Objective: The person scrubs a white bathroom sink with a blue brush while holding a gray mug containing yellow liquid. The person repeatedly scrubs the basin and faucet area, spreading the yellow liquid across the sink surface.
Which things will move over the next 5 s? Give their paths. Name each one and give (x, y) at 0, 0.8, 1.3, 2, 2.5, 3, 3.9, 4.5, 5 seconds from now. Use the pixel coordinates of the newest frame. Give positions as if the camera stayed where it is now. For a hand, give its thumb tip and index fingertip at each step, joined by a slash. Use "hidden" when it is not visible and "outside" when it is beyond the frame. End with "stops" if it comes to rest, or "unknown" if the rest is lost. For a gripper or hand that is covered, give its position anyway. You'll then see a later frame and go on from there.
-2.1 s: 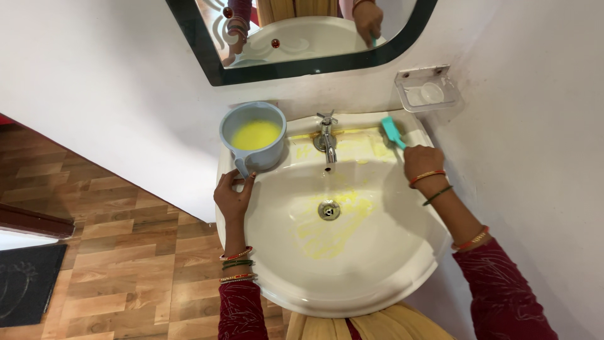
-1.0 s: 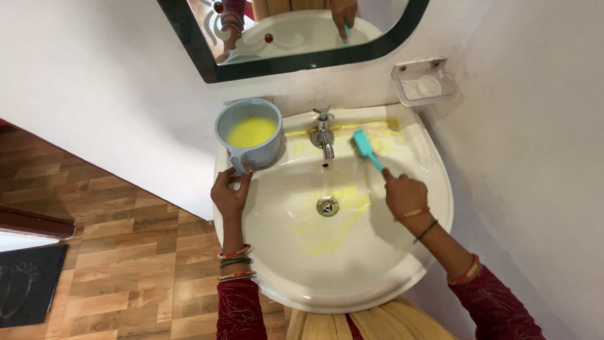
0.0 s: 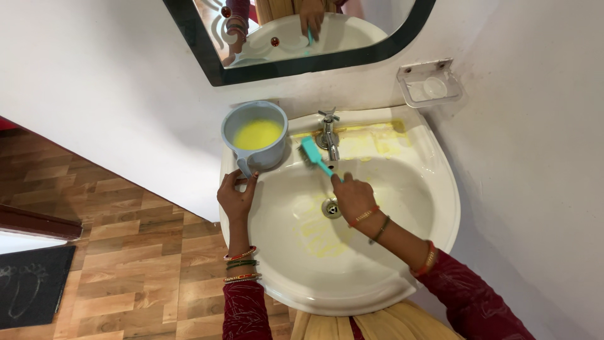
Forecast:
turquoise scrub brush: (320, 162) (321, 150) (321, 152) (311, 149) (317, 149) (324, 184) (358, 185) (359, 195) (340, 197)
right hand: (341, 193)/(340, 183) (329, 172)/(330, 171) (332, 175)/(332, 177) (326, 176)/(324, 167) (333, 185)/(329, 167) (350, 219)/(341, 200) (393, 193)/(377, 186) (384, 194)/(375, 193) (368, 198)/(355, 196)

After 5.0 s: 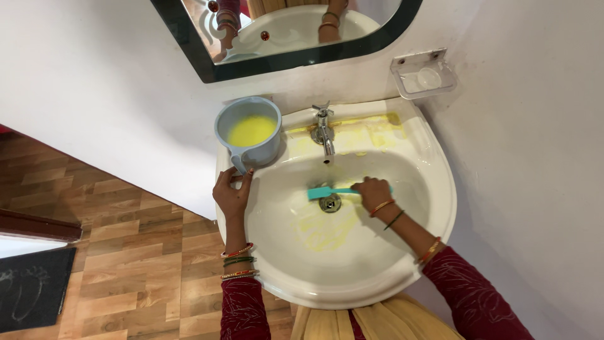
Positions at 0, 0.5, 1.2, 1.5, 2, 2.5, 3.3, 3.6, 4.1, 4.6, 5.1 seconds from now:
turquoise scrub brush: (337, 191) (325, 182) (358, 173) (374, 163) (373, 161) (373, 166) (330, 181) (344, 174) (341, 173) (365, 183) (338, 218)
right hand: (365, 191)/(352, 189) (356, 185)/(346, 180) (389, 177)/(380, 171) (408, 172)/(396, 164) (411, 167)/(396, 161) (410, 173)/(396, 165) (363, 184)/(351, 179) (374, 177)/(365, 172) (371, 173)/(362, 168) (390, 189)/(384, 184) (366, 224)/(358, 214)

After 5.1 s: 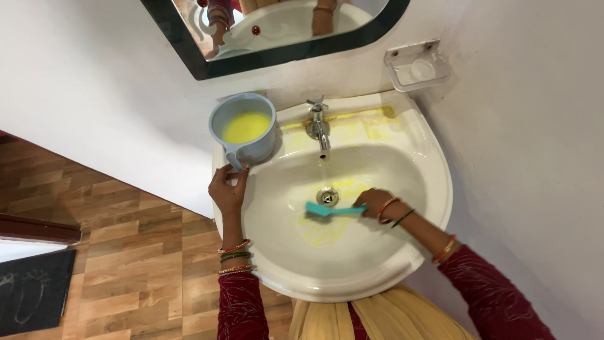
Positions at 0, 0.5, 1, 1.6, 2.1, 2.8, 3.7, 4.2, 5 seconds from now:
turquoise scrub brush: (337, 212) (352, 215) (371, 207) (347, 199) (338, 208) (337, 210) (336, 208) (339, 205) (368, 192)
right hand: (365, 217)/(356, 208) (378, 222)/(370, 212) (396, 215)/(392, 210) (369, 217)/(363, 206) (362, 221)/(356, 210) (357, 220)/(356, 214) (357, 218)/(354, 212) (359, 215)/(357, 209) (382, 211)/(384, 209)

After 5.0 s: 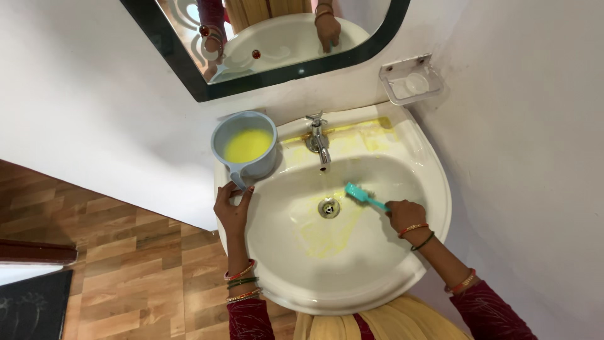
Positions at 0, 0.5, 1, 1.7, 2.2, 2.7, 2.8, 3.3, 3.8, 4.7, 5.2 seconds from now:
turquoise scrub brush: (369, 200) (377, 204) (364, 224) (341, 205) (344, 204) (369, 206) (351, 234) (354, 240) (320, 238) (342, 205) (341, 205)
right hand: (385, 218)/(386, 216) (394, 217)/(398, 214) (383, 238)/(385, 233) (356, 218)/(362, 218) (361, 220)/(364, 216) (385, 224)/(387, 220) (376, 240)/(373, 235) (381, 242)/(376, 234) (344, 246)/(339, 237) (357, 222)/(357, 215) (359, 221)/(358, 213)

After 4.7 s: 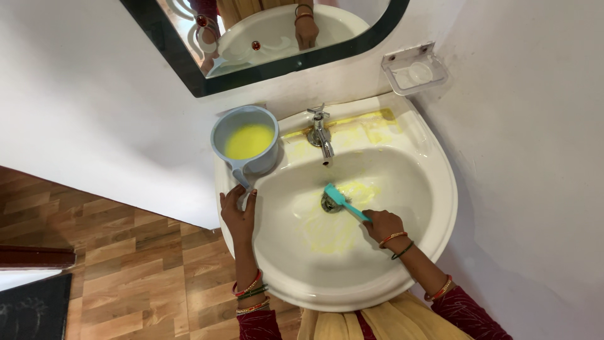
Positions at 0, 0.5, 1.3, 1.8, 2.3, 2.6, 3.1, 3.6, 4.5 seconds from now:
turquoise scrub brush: (348, 206) (348, 205) (346, 206) (345, 209) (346, 210) (334, 220) (339, 215) (349, 207) (333, 222)
right hand: (364, 222)/(363, 216) (366, 222)/(365, 214) (367, 220)/(365, 213) (363, 224)/(364, 222) (362, 223)/(363, 221) (355, 234)/(351, 225) (356, 230)/(354, 220) (364, 223)/(368, 221) (353, 235)/(350, 226)

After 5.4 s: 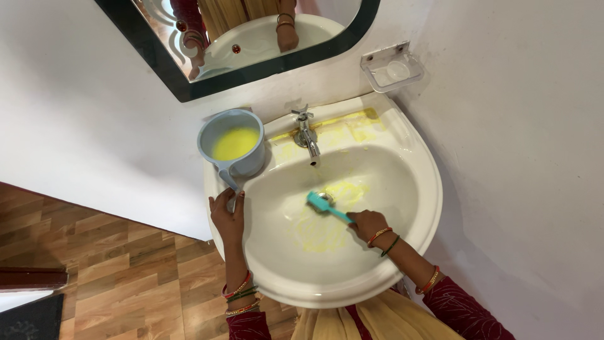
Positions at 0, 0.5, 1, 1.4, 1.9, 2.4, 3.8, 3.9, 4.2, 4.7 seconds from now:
turquoise scrub brush: (332, 211) (344, 201) (345, 201) (326, 221) (319, 230) (320, 230) (338, 215) (351, 205) (335, 217) (353, 207)
right hand: (349, 225)/(349, 218) (358, 218)/(361, 212) (359, 218)/(362, 213) (348, 230)/(344, 222) (342, 239)/(337, 230) (342, 241)/(338, 234) (356, 228)/(358, 227) (366, 221)/(372, 221) (353, 233)/(358, 230) (368, 225)/(375, 225)

